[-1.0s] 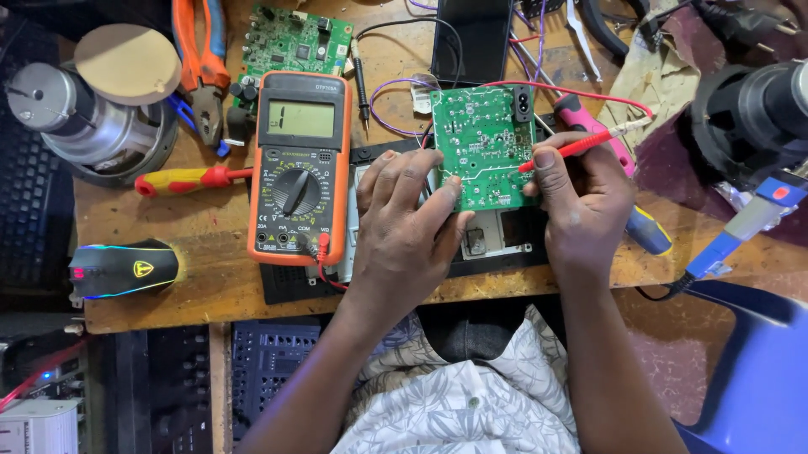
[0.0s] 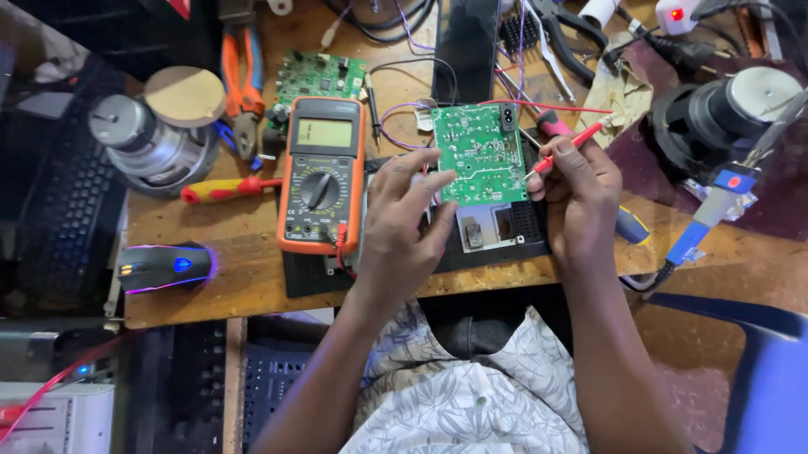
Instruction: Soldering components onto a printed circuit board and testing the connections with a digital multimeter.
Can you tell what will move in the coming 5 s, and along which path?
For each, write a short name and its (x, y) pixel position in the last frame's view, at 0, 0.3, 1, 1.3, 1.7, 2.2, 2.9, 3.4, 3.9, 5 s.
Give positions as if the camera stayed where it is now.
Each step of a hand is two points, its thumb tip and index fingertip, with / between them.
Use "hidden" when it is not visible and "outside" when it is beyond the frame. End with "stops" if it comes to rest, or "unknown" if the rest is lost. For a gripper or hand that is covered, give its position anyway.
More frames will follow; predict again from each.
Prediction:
red multimeter probe: (568, 148) (566, 146) (562, 156) (564, 155) (563, 157) (552, 163) stops
black multimeter probe: (372, 106) (372, 106) (372, 106) (374, 119) (394, 144) (433, 193) (440, 208) stops
white solder wire spool: hidden (414, 205) (386, 185) stops
left hand: (452, 204)/(451, 178) (402, 201)/(409, 183) (386, 206)/(399, 193) (361, 113)/(364, 103) (383, 81)/(392, 51) (454, 197)/(438, 187) (455, 203)/(445, 204) (458, 204)/(458, 201) (457, 203)/(459, 203) (453, 209)/(455, 208)
right hand: (558, 143)/(545, 151) (553, 144)/(542, 146) (549, 157)/(538, 150) (551, 156)/(540, 150) (550, 157)/(538, 152) (534, 165)/(538, 159) stops

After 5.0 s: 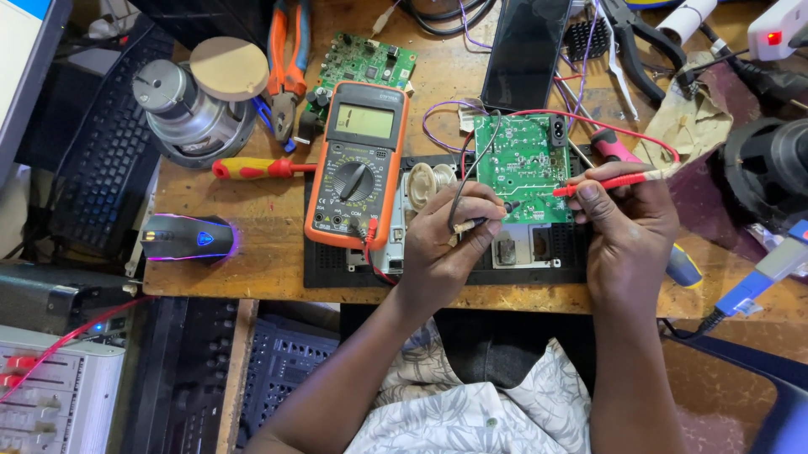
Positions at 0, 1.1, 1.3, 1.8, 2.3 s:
right hand: (585, 180)/(594, 178) (570, 192)/(578, 185) (570, 192)/(579, 185) (576, 189)/(583, 180) (591, 182)/(597, 176)

